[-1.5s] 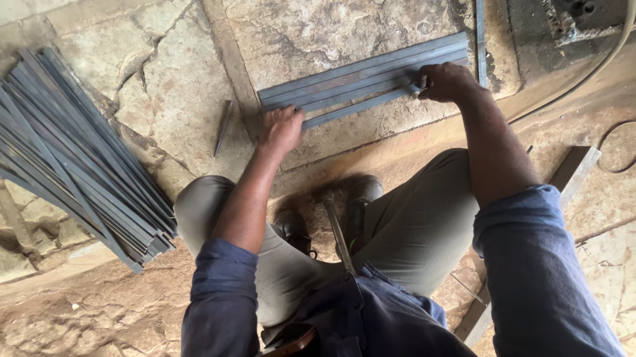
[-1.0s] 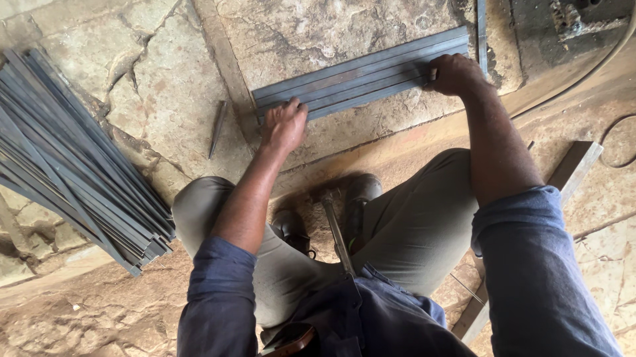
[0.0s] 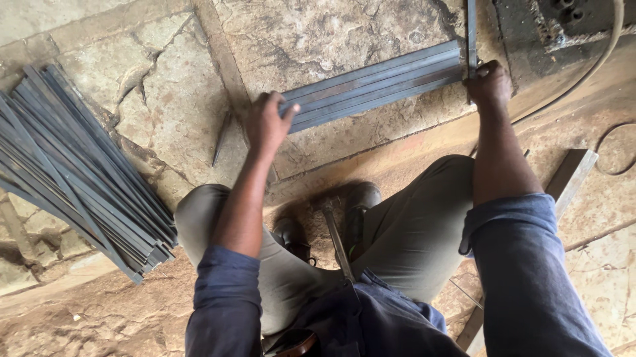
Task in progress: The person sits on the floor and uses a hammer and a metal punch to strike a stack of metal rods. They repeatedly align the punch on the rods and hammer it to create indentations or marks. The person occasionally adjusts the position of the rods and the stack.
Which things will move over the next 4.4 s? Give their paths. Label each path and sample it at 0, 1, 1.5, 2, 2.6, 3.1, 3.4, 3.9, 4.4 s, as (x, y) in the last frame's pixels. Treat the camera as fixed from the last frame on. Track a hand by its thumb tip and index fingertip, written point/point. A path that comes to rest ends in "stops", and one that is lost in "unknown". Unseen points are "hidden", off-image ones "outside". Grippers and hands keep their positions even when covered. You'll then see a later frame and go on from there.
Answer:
steel-handled hammer: (335, 235) (335, 235) (335, 235) (327, 231) (330, 231) (335, 232) (332, 226) (309, 198) (310, 200)
pointed metal punch: (222, 138) (222, 138) (222, 138) (222, 138) (222, 138) (222, 138) (222, 133) (224, 132) (202, 116)
short flat steel bar: (472, 45) (272, 122) (254, 136) (256, 136) (251, 138) (201, 154) (180, 154) stops
left hand: (296, 105)/(283, 106) (288, 128)/(287, 126) (260, 139)/(255, 134) (266, 136)/(261, 121) (260, 140)/(253, 123) (207, 141)/(207, 133) (234, 137)/(224, 123) (241, 133)/(236, 129) (227, 109)/(219, 105)
right hand: (466, 79)/(478, 70) (303, 151)/(298, 144) (305, 209)/(306, 194) (301, 205)/(302, 193) (309, 216)/(312, 197) (328, 230)/(329, 225) (316, 220)/(311, 218) (295, 199)/(301, 191) (299, 183)/(299, 189)

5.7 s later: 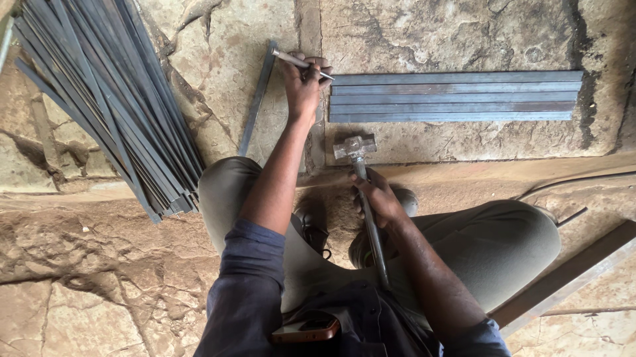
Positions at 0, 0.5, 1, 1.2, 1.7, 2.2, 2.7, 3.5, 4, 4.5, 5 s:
steel-handled hammer: (365, 196) (365, 197) (369, 196) (380, 191) (610, 161) (401, 189) (362, 198) (358, 196) (359, 195) (537, 145) (422, 158)
pointed metal punch: (303, 64) (305, 64) (329, 59) (339, 67) (364, 86) (309, 68) (306, 77) (304, 75) (318, 71) (358, 84) (353, 86)
left hand: (313, 67)/(302, 54) (315, 67)/(304, 53) (334, 64)/(334, 50) (341, 69)/(343, 56) (363, 90)/(373, 70) (326, 69)/(323, 63) (321, 77)/(312, 68) (315, 77)/(308, 68) (328, 74)/(326, 64) (360, 84)/(366, 73) (355, 84)/(356, 80)
right hand: (353, 176)/(353, 179) (353, 175)/(354, 178) (365, 168)/(356, 181) (376, 166)/(368, 176) (621, 180)/(595, 121) (385, 179)/(390, 185) (345, 190)/(352, 193) (341, 189)/(348, 191) (355, 175)/(351, 188) (488, 164)/(476, 165) (407, 143)/(408, 153)

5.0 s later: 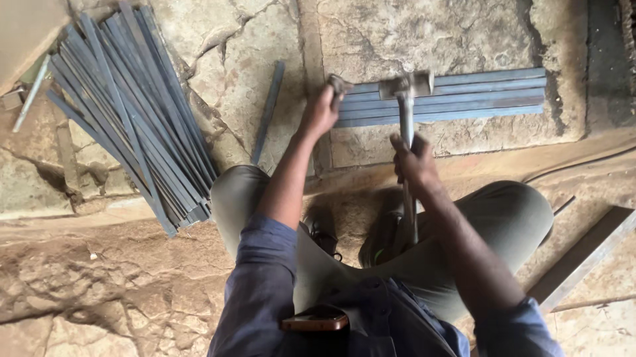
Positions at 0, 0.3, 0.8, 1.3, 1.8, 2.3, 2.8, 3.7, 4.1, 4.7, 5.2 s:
steel-handled hammer: (408, 149) (392, 183) (383, 174) (383, 172) (383, 174) (400, 159) (434, 101) (370, 185) (370, 183) (370, 185) (381, 175)
pointed metal punch: (337, 88) (303, 80) (307, 85) (306, 85) (306, 85) (326, 79) (349, 92) (308, 92) (305, 91) (306, 93) (333, 89)
left hand: (340, 92)/(341, 87) (316, 81)/(307, 68) (316, 85)/(311, 77) (316, 85)/(310, 79) (317, 86)/(311, 79) (335, 87)/(333, 82) (349, 94)/(355, 88) (319, 91)/(313, 87) (315, 91)/(310, 86) (317, 93)/(311, 88) (340, 94)/(340, 92)
right hand: (393, 137)/(395, 146) (383, 167)/(385, 179) (374, 160)/(375, 171) (373, 160)/(375, 171) (373, 161)/(374, 172) (404, 155)/(395, 162) (404, 108)/(410, 107) (355, 179)/(361, 188) (354, 177)/(360, 186) (353, 179)/(359, 188) (375, 171)/(376, 183)

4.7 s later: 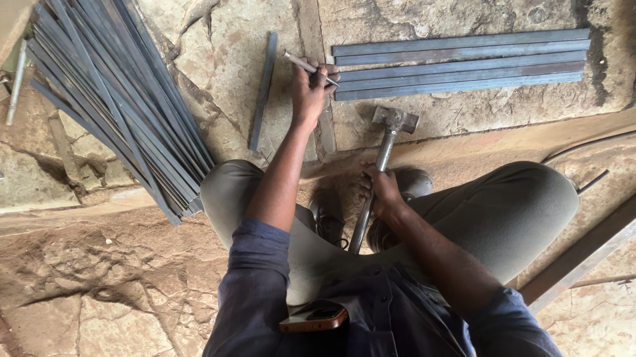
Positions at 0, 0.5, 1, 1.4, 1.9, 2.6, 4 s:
steel-handled hammer: (380, 170) (392, 159) (625, 126) (415, 142) (393, 155) (391, 158) (485, 84)
pointed metal punch: (311, 69) (341, 65) (365, 70) (350, 69) (315, 64) (318, 71) (349, 77)
left hand: (323, 69)/(316, 64) (348, 70)/(348, 68) (365, 71)/(370, 62) (355, 68)/(355, 63) (327, 65)/(321, 59) (330, 73)/(325, 67) (351, 78)/(359, 72)
right hand: (362, 163)/(369, 173) (386, 155)/(386, 167) (541, 126)/(508, 105) (401, 129)/(404, 146) (386, 137)/(386, 153) (382, 139)/(383, 158) (434, 118)/(429, 99)

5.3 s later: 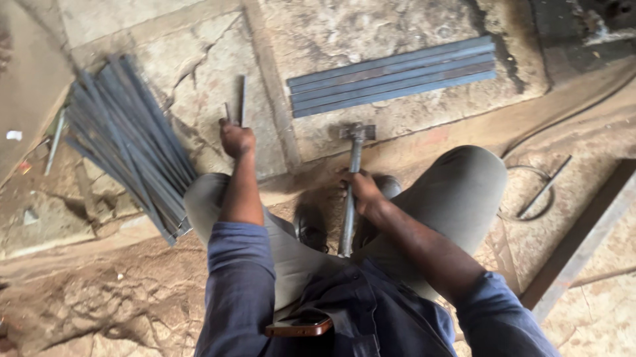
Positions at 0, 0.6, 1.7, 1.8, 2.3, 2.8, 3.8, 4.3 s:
steel-handled hammer: (353, 178) (394, 157) (408, 147) (407, 145) (411, 141) (405, 142) (490, 67) (490, 67)
pointed metal punch: (229, 117) (335, 128) (355, 87) (358, 85) (348, 88) (329, 102) (250, 142) (215, 160)
short flat steel bar: (242, 117) (344, 124) (367, 134) stops
set of five long blue-grey steel strips: (393, 76) (393, 76) (386, 73) (388, 72) (379, 77) (365, 88) (344, 105) (342, 103)
left hand: (241, 128)/(226, 121) (330, 133)/(333, 123) (365, 107)/(356, 65) (367, 104)/(357, 60) (358, 105)/(347, 64) (334, 110)/(332, 87) (235, 139)/(228, 129) (307, 138)/(283, 108)
right hand: (342, 173)/(339, 171) (382, 144)/(384, 145) (400, 131)/(400, 134) (399, 131)/(398, 134) (400, 129)/(401, 133) (397, 127)/(398, 130) (383, 97)/(385, 68) (353, 119)/(362, 84)

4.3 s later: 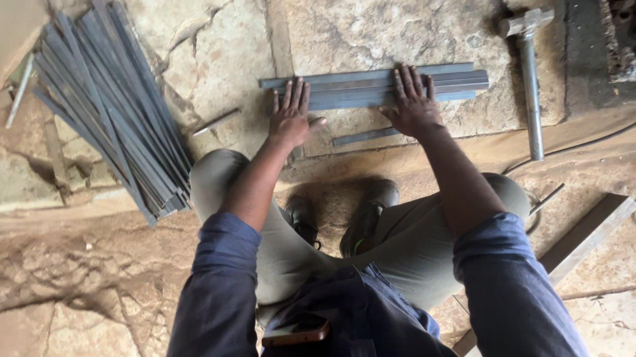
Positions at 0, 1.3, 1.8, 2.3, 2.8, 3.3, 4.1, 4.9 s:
steel-handled hammer: (530, 74) (530, 74) (530, 74) (530, 74) (530, 74) (530, 74) (530, 74) (557, 106)
pointed metal punch: (216, 122) (216, 122) (216, 122) (216, 122) (230, 112) (197, 102) (264, 73) (258, 77)
short flat steel bar: (378, 134) (388, 138) (499, 84) (479, 88) (477, 89) (461, 90) (434, 91) (469, 79)
set of five long blue-grey steel strips: (374, 87) (382, 88) (385, 86) (382, 89) (327, 97) stops
left hand: (327, 119)/(305, 81) (349, 115)/(338, 67) (347, 113)/(335, 68) (343, 116)/(333, 68) (248, 122)/(242, 94) (201, 100)/(196, 102) (268, 74)/(255, 71) (263, 69)/(256, 67)
right hand: (380, 107)/(397, 69) (384, 140)/(381, 129) (500, 85)/(501, 70) (485, 89)/(484, 75) (476, 77)/(476, 68) (455, 80)/(460, 69) (433, 87)/(432, 73) (515, 58)/(515, 44)

